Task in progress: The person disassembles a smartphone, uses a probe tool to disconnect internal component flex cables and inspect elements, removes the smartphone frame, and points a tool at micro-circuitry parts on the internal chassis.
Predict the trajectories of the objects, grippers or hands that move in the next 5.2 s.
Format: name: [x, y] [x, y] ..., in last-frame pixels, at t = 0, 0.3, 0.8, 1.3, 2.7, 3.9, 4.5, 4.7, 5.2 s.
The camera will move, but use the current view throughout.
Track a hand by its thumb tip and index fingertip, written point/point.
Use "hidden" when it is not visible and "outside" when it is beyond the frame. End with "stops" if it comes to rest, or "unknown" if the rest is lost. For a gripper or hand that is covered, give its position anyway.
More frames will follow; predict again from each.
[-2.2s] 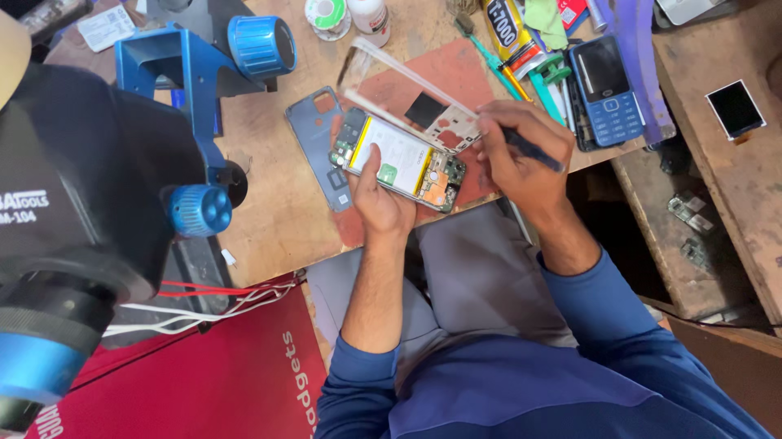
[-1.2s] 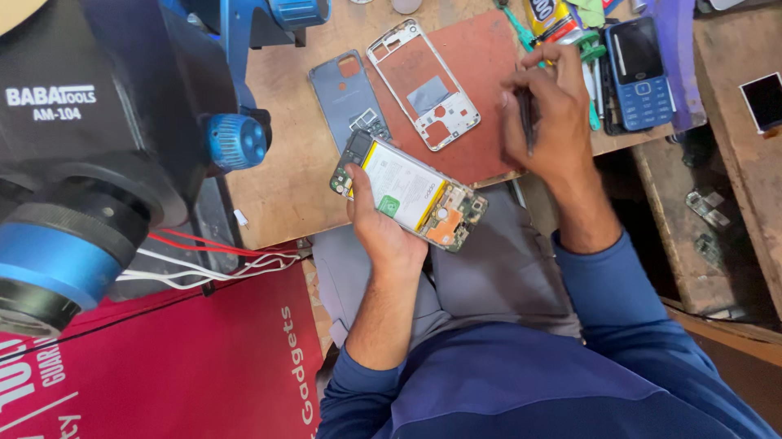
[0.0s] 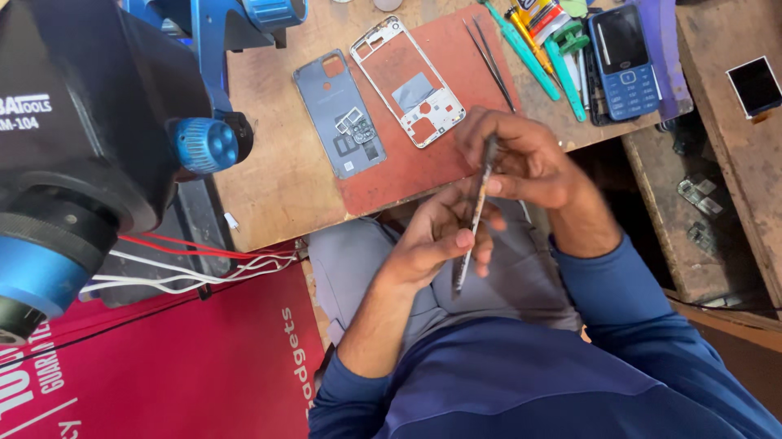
opened smartphone with exposed battery: [474, 216] [449, 200] [447, 198] [446, 199] [404, 206] [430, 199] [435, 186] [434, 190] [437, 204]
black metal tweezers: [490, 66] [490, 66] [490, 66] [490, 66] [490, 66] [490, 66] [487, 68] [509, 73] [525, 109]
left hand: [460, 237]/[485, 178] [477, 239]/[449, 175] [484, 238]/[445, 170] [489, 236]/[441, 171] [422, 223]/[397, 183] [480, 235]/[422, 175] [478, 223]/[429, 166] [473, 226]/[427, 165] [468, 245]/[435, 169]
right hand: [480, 182]/[475, 148] [492, 200]/[486, 198] [479, 210]/[484, 213] [484, 212]/[493, 215] [466, 110]/[473, 101] [471, 207]/[475, 204] [512, 97]/[524, 94] [528, 88]/[540, 91] [508, 127]/[525, 112]

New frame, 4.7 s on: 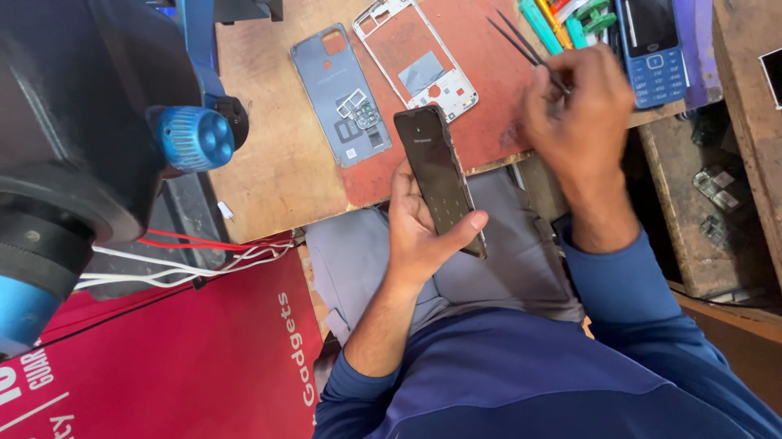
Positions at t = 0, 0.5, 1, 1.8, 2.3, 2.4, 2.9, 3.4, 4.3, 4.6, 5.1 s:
opened smartphone with exposed battery: [440, 178] [443, 193] [443, 191] [442, 190] [445, 189] [445, 190] [446, 184] [437, 205] [428, 238] [426, 253] [415, 262]
black metal tweezers: [529, 54] [546, 96] [569, 171] [571, 169] [579, 168] [580, 168] [594, 153] [595, 158] [522, 45] [527, 55] [527, 55]
left hand: [480, 217]/[432, 151] [475, 237]/[441, 156] [482, 237]/[441, 158] [486, 232]/[435, 158] [488, 233]/[439, 156] [488, 233]/[439, 157] [488, 224]/[438, 156] [405, 232]/[475, 164] [399, 254]/[466, 205] [417, 270]/[448, 221] [416, 282]/[423, 224]
right hand: [543, 70]/[555, 74] [519, 112]/[539, 97] [513, 178]/[531, 163] [514, 177]/[532, 163] [520, 175]/[537, 161] [518, 174]/[536, 160] [538, 160]/[553, 148] [539, 167]/[554, 150] [523, 106]/[544, 67] [532, 203]/[533, 202] [522, 205]/[524, 205]

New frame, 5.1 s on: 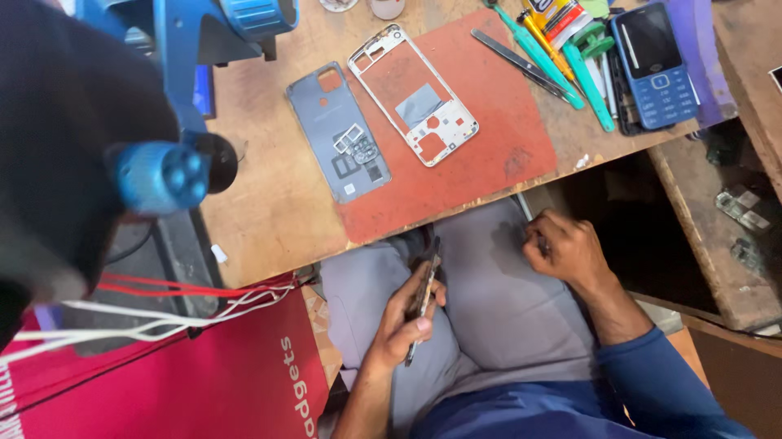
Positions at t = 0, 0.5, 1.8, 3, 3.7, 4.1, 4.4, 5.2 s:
opened smartphone with exposed battery: [423, 300] [415, 306] [435, 269] [426, 287] [426, 295] [428, 300] [428, 295] [429, 294]
white smartphone mid-frame: [413, 95] [413, 95] [414, 77] [447, 126] [476, 227] [486, 298] [488, 308] [476, 309]
left hand: [425, 322]/[430, 258] [418, 328]/[427, 264] [439, 285]/[449, 232] [428, 310]/[442, 247] [428, 321]/[444, 255] [431, 320]/[445, 256] [430, 318]/[445, 263] [430, 322]/[445, 256]
right hand: [531, 235]/[534, 234] [527, 242]/[538, 239] [429, 119]/[483, 80] [499, 120]/[515, 127] [544, 204]/[556, 180] [562, 263]/[565, 232] [574, 282]/[567, 254] [581, 271]/[553, 275]

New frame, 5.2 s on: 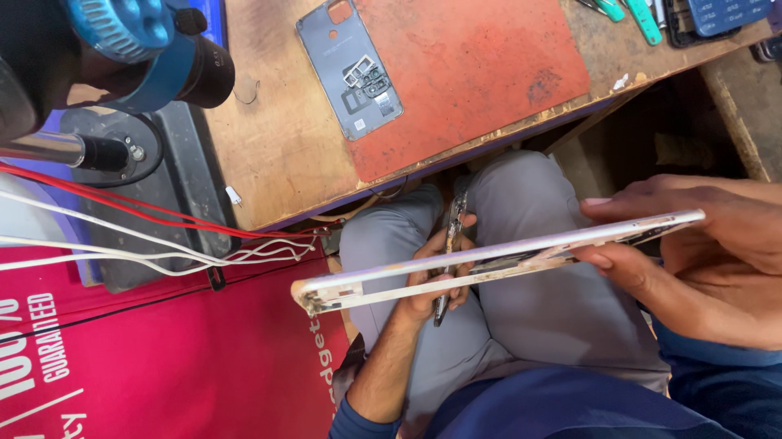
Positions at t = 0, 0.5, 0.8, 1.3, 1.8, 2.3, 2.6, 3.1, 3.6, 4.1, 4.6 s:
opened smartphone with exposed battery: [450, 254] [452, 254] [453, 255] [456, 255] [458, 242] [448, 235] [431, 239] [425, 239] [453, 258] [472, 253] [475, 258]
white smartphone mid-frame: [497, 261] [508, 275] [512, 276] [566, 32] [439, 30] [370, 45] [337, 65] [307, 85] [301, 99] stops
blue-grey phone back cover: [349, 68] [349, 68] [349, 68] [349, 68] [349, 68] [313, 84] [294, 99] [265, 101] [260, 115] stops
left hand: [449, 280]/[468, 217] [464, 275]/[473, 217] [459, 277]/[474, 218] [456, 276]/[474, 215] [460, 260]/[476, 202] [446, 250]/[469, 193] [420, 264]/[452, 193] [408, 262]/[452, 203] [407, 266]/[490, 225] [437, 271]/[501, 239] [452, 283]/[502, 245]
right hand: [620, 226]/[587, 232] [605, 248]/[610, 211] [604, 246]/[604, 210] [622, 93]/[690, 21] [478, 52]/[509, 7] [406, 66]/[442, 35] [363, 87]/[406, 56] [339, 110]/[349, 88] [501, 188]/[500, 172] [498, 242]/[499, 210] [501, 237]/[500, 198]

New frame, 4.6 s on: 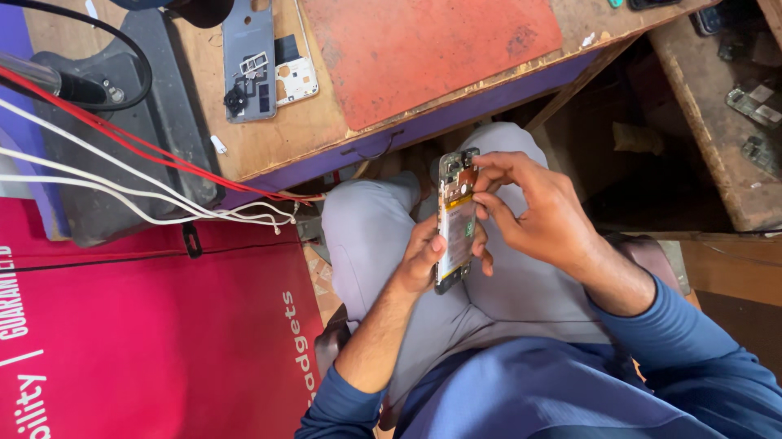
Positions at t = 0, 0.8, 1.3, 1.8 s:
left hand: [434, 242]/[480, 211] [428, 242]/[481, 212] [435, 244]/[482, 214] [461, 243]/[458, 180]
right hand: [480, 197]/[479, 158] [486, 203]/[481, 155] [486, 202]/[481, 154] [476, 227]/[471, 215]

